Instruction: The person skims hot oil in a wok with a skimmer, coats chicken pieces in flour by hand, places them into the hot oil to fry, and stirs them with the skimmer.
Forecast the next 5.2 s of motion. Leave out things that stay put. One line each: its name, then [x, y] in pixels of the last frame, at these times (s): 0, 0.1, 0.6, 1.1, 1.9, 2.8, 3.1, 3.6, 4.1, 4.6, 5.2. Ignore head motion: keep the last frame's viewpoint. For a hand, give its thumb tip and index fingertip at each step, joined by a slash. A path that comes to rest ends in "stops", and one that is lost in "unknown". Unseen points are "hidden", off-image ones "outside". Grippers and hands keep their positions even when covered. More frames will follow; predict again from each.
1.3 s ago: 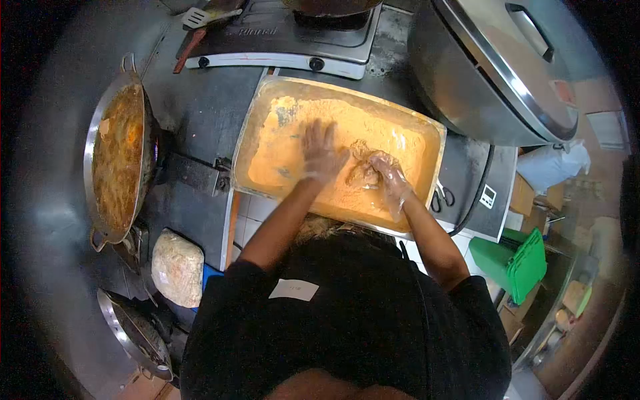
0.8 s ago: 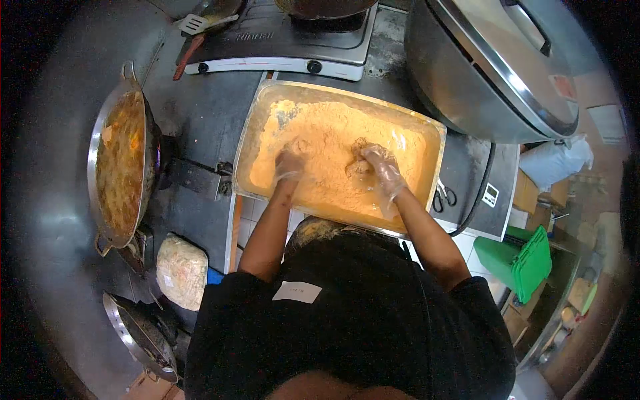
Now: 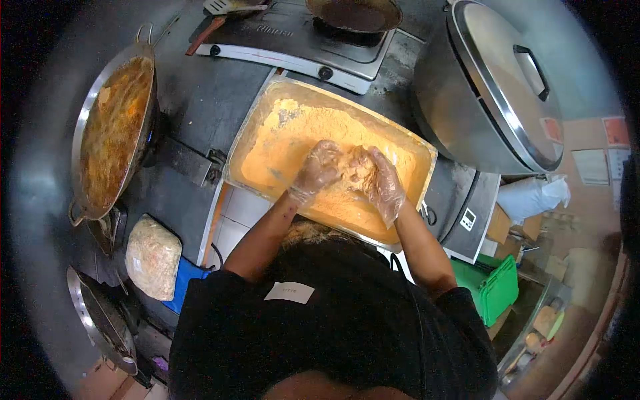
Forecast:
flour-coated chicken pieces: [358, 169] [349, 175] [217, 222] [60, 188] [64, 273] hidden hidden hidden hidden hidden hidden
long-handled mesh skimmer: [104, 230] [104, 230] [104, 230] [104, 230] [104, 230] [104, 230] [104, 230] [104, 230] [104, 230] [104, 230] [93, 240]
black gas burner knob: [212, 176] [212, 176] [212, 176] [212, 176] [212, 176] [229, 202] [225, 200] [220, 203] hidden hidden hidden
left hand: [337, 168]/[339, 149] [323, 163]/[321, 146] [190, 235]/[191, 226] [176, 302]/[173, 295] [221, 332]/[220, 329] [296, 349]/[296, 347] [294, 358]/[297, 356] [245, 361]/[246, 359] [246, 362]/[247, 360] [231, 370]/[232, 368] [232, 368]/[233, 366]
right hand: [372, 148]/[358, 153] [358, 157]/[350, 163] [202, 218]/[225, 212] [40, 205]/[48, 189] [41, 254]/[44, 247] [206, 248]/[209, 253] [197, 246]/[204, 249] [192, 250]/[193, 251] [161, 283]/[163, 280] [107, 297]/[107, 302] [112, 317]/[111, 311]

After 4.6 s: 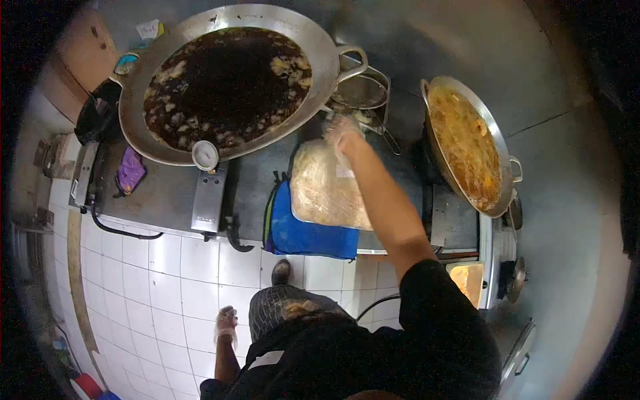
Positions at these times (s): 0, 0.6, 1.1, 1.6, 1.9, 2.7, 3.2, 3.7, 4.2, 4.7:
long-handled mesh skimmer: [359, 90] [383, 85] [373, 76] [472, 55] [520, 130] [494, 168] [514, 145] [483, 117] [509, 124] [501, 166]
left hand: [231, 309]/[230, 306] [237, 310]/[237, 308] [239, 320]/[240, 320] [253, 310]/[253, 304] [283, 320]/[283, 316] [338, 326]/[335, 323] [346, 324]/[346, 320] [337, 337]/[335, 334] [337, 332]/[336, 329] [327, 335]/[325, 329]
right hand: [350, 110]/[346, 109] [419, 174]/[421, 172] [399, 155]/[402, 153] [527, 167]/[523, 167] [547, 210]/[549, 209] [531, 218]/[532, 224] [551, 222]/[551, 220] [537, 205]/[536, 204] [545, 202]/[548, 199] [539, 221]/[536, 222]

